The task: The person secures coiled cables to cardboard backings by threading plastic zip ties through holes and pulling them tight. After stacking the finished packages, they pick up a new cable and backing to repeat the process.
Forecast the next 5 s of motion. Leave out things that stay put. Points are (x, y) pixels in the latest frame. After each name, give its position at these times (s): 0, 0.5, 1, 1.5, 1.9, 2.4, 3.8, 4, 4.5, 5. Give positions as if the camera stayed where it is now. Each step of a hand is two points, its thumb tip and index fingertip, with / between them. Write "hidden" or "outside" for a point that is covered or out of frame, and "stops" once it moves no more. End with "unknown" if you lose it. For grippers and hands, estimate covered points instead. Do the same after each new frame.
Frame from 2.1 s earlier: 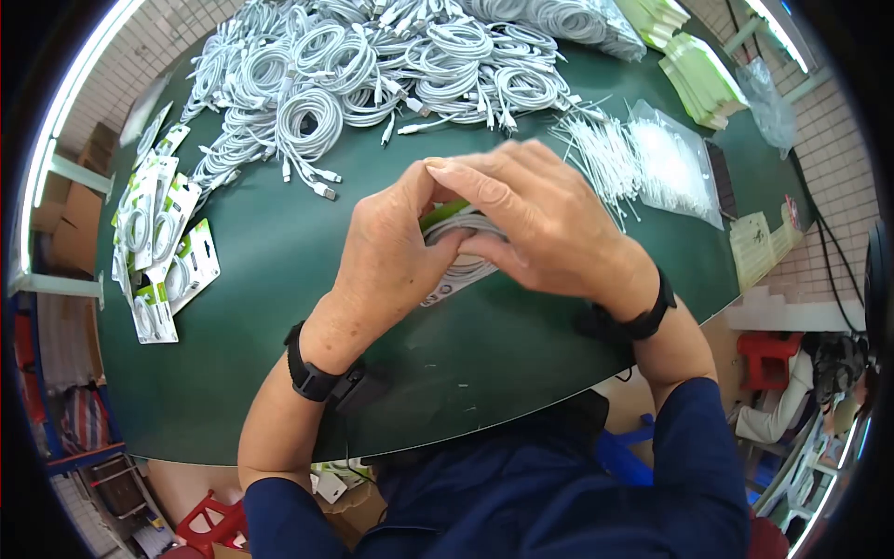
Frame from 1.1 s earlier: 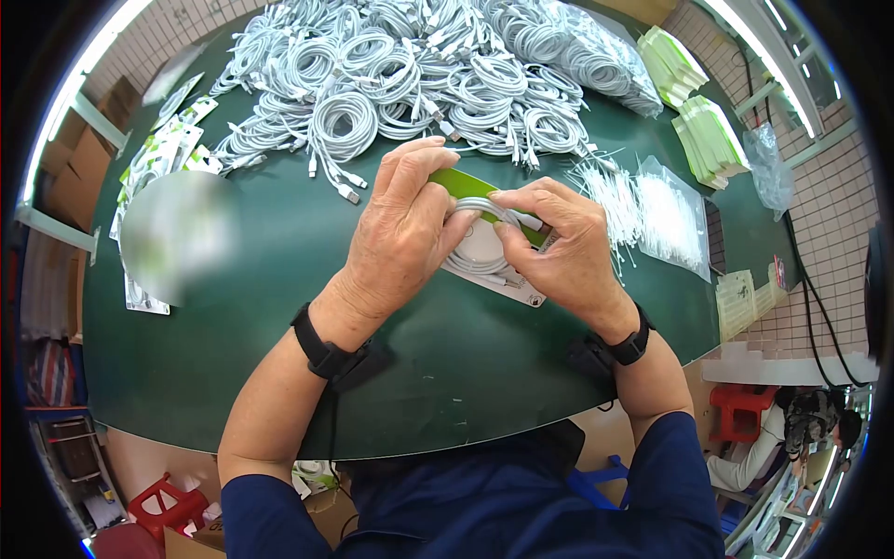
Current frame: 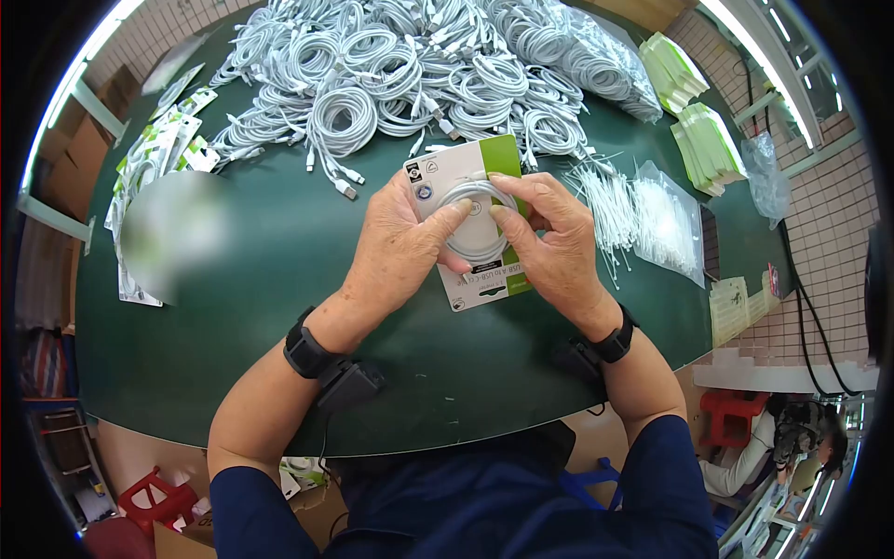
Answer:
green and white backing card: (472, 224) (482, 228) (452, 180) (448, 173) (450, 176) (451, 177) (447, 166) (444, 169) (447, 178) (445, 178)
coiled white cable: (475, 224) (486, 236) (459, 194) (452, 193) (455, 193) (454, 195) hidden hidden hidden hidden
white zip tie: hidden hidden hidden (573, 199) (551, 196) (524, 202) (538, 174) (566, 178) (561, 236) (545, 240)
left hand: (469, 199)/(460, 177) (485, 213)/(474, 187) (452, 186)/(439, 159) (451, 189)/(432, 158) (453, 191)/(439, 160) (455, 190)/(449, 166) (453, 195)/(452, 158) (455, 202)/(455, 173) (462, 214)/(448, 195) (459, 212)/(450, 198)
right hand: (495, 216)/(494, 178) (502, 217)/(495, 197) (577, 178)/(590, 172) (574, 204)/(577, 193) (557, 197)/(566, 194) (528, 205)/(538, 202) (542, 179)/(539, 172) (562, 186)/(569, 173) (565, 254)/(575, 237) (544, 254)/(558, 242)

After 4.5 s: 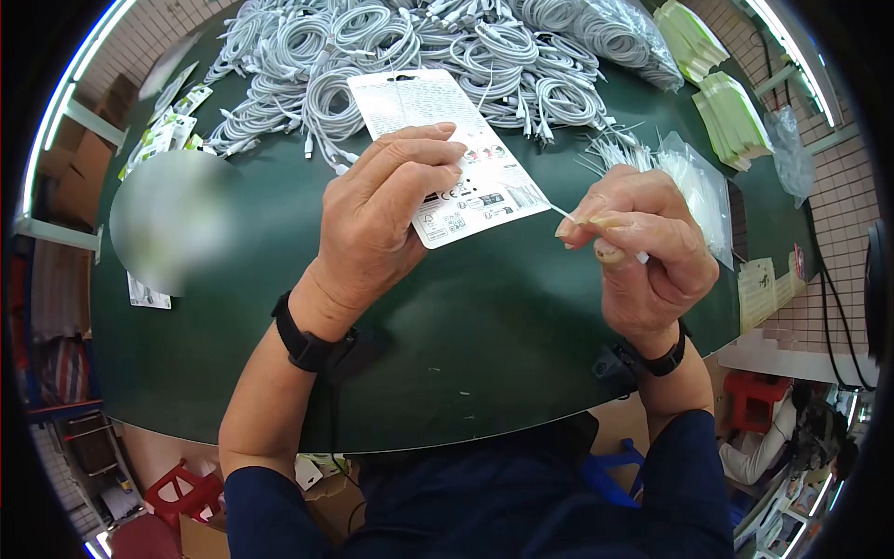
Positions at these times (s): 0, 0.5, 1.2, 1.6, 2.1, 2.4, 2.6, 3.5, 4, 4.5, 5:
green and white backing card: (447, 157) (445, 157) (441, 150) (445, 158) (482, 221) (529, 234) (486, 228) (502, 225) (496, 228) (490, 217) (493, 221)
coiled white cable: hidden hidden hidden hidden hidden (536, 263) (492, 246) (500, 237) (495, 234) (500, 222) (501, 226)
white zip tie: (580, 224) (561, 228) (538, 225) (526, 224) (547, 220) (546, 221) (529, 200) (523, 233) (525, 252) (519, 271) (522, 262)
left hand: (468, 196)/(449, 177) (465, 194)/(451, 179) (462, 201)/(446, 185) (453, 211)/(458, 194) (495, 253)/(495, 241) (523, 237)/(506, 230) (465, 168)/(464, 171) (509, 211)/(503, 161) (497, 200)/(490, 155) (487, 191)/(478, 145) (492, 200)/(488, 160)
right hand: (585, 244)/(596, 226) (561, 243)/(576, 231) (536, 243)/(549, 223) (522, 233)/(527, 218) (540, 233)/(532, 217) (629, 182)/(577, 143) (592, 179)/(606, 134) (529, 223)/(534, 217) (520, 240)/(532, 245) (498, 270)/(529, 274) (508, 255)/(532, 253)

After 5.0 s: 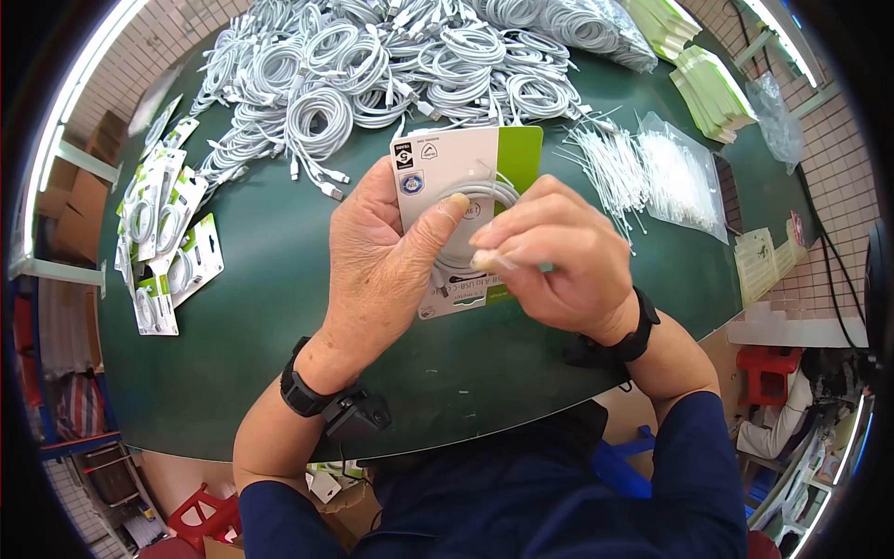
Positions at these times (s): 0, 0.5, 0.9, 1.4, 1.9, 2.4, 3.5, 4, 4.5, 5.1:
green and white backing card: (464, 221) (473, 240) (468, 233) (471, 230) (475, 233) (477, 230) (508, 259) (508, 268) (457, 250) (469, 186)
coiled white cable: (472, 225) (478, 240) (472, 237) (473, 238) (475, 240) (475, 243) (511, 270) (506, 281) (460, 256) (464, 167)
white zip tie: (492, 257) (496, 185) (488, 199) (488, 196) (495, 200) hidden (520, 251) (511, 250) (468, 210) (458, 125)
left hand: (460, 201)/(454, 164) (474, 210)/(473, 176) (468, 202)/(466, 170) (470, 204)/(464, 178) (473, 217)/(466, 181) (480, 219)/(468, 189) (508, 252)/(496, 213) (508, 262)/(494, 221) (460, 202)/(435, 189) (445, 207)/(429, 139)
right hand: (480, 252)/(498, 247) (506, 189)/(497, 169) (509, 226)/(490, 206) (510, 222)/(499, 210) (499, 201)/(497, 194) (509, 214)/(500, 200) (524, 203)/(517, 206) (489, 187)/(494, 193) (532, 128)/(530, 126) (495, 168)/(477, 165)

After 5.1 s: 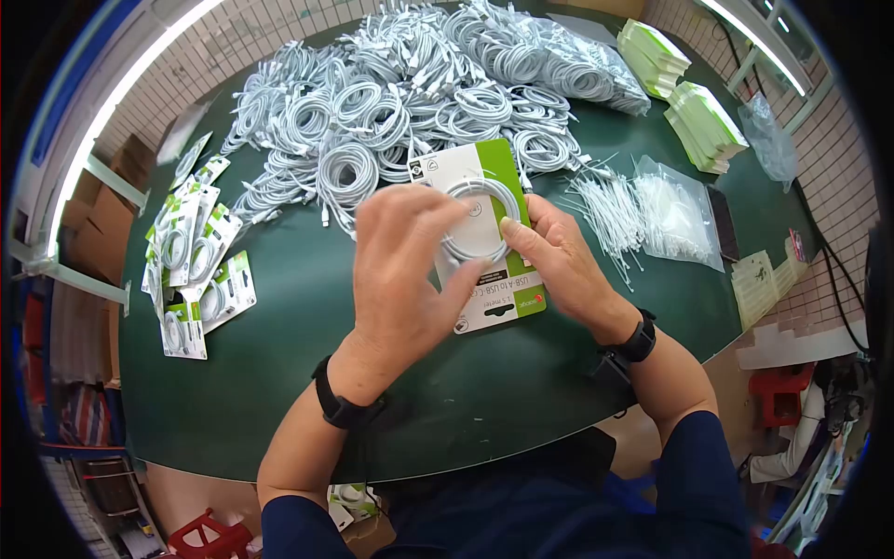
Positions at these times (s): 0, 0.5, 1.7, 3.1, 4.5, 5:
green and white backing card: (482, 238) (474, 237) (479, 217) (452, 274) (182, 237) (182, 237)
coiled white cable: (478, 221) (471, 229) (477, 201) (450, 261) (180, 245) (180, 245)
white zip tie: (472, 184) (464, 195) (478, 169) (441, 233) hidden hidden
left hand: (462, 256)/(449, 201) (478, 274)/(479, 270) (448, 252)/(394, 194) (401, 251)/(422, 283) (305, 213)/(308, 203) (325, 189)/(337, 181)
right hand: (503, 221)/(488, 218) (497, 237)/(499, 234) (502, 219)/(494, 209) (479, 256)/(470, 272) (475, 472)/(430, 516) (531, 546)/outside

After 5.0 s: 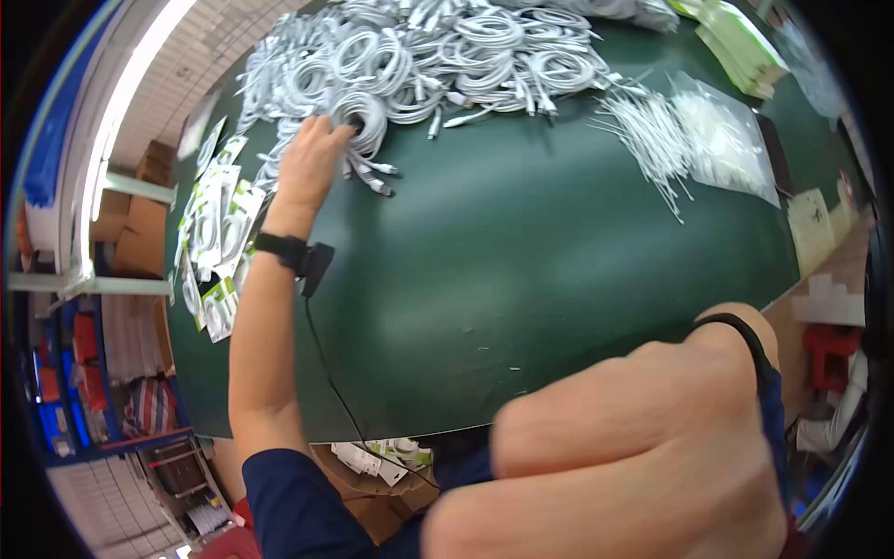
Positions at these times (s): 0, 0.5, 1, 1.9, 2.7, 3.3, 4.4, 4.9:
coiled white cable: (358, 123) (341, 97) (446, 166) (474, 174) (462, 185) (448, 207) hidden (772, 50)
left hand: (337, 145)/(348, 134) (329, 127)/(324, 110) (425, 191)/(444, 156) (442, 176)/(452, 181) (441, 179)/(467, 187) (429, 188)/(440, 194) (745, 32)/(707, 29) (751, 34)/(710, 27)
right hand: (494, 556)/outside (460, 245)/(428, 231) (473, 215)/(443, 223) (479, 230)/(470, 211) (491, 172)/(477, 197) (470, 223)/(457, 225) (801, 68)/(795, 68) (768, 45)/(765, 51)

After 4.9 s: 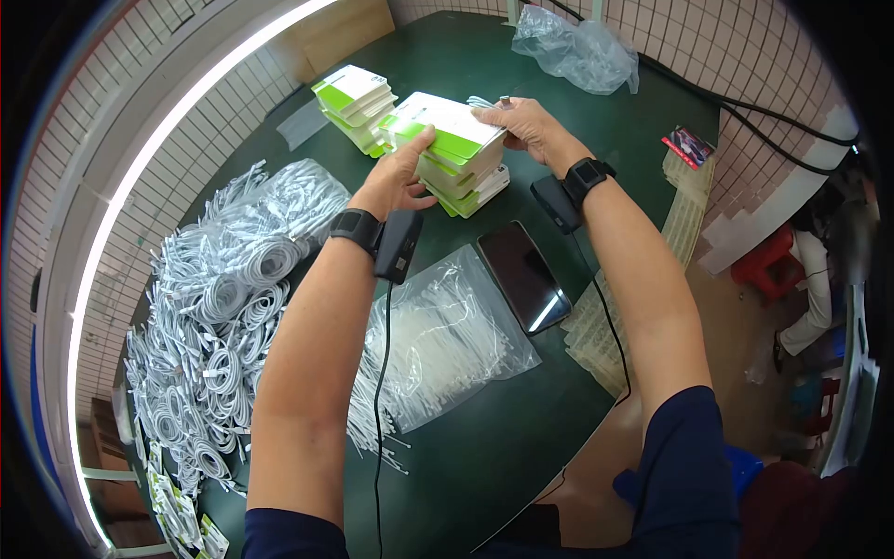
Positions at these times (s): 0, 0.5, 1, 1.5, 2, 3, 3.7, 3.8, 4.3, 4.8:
coiled white cable: (486, 106) (483, 108) (499, 112) (481, 113) (522, 97) (307, 518) (295, 522) (301, 524) (290, 502) (263, 494)
stack of green and white cards: (444, 137) (440, 139) (440, 139) (428, 148) (423, 160) (338, 532) (305, 551) (302, 551) (300, 540) (282, 522)
left hand: (437, 128)/(409, 150) (430, 125)/(410, 146) (436, 125)/(407, 148) (439, 129)/(426, 137) (415, 142)/(409, 146) outside/(293, 534) outside/(264, 539) outside/(261, 540) outside/(257, 528) (259, 525)/(266, 500)
right hand: (473, 110)/(482, 113) (463, 118)/(481, 111) (462, 116)/(474, 126) (451, 117)/(463, 129) (503, 103)/(515, 94) outside/(309, 544) (301, 543)/(298, 533) (307, 545)/(304, 537) (298, 518)/(302, 524) (266, 510)/(270, 504)

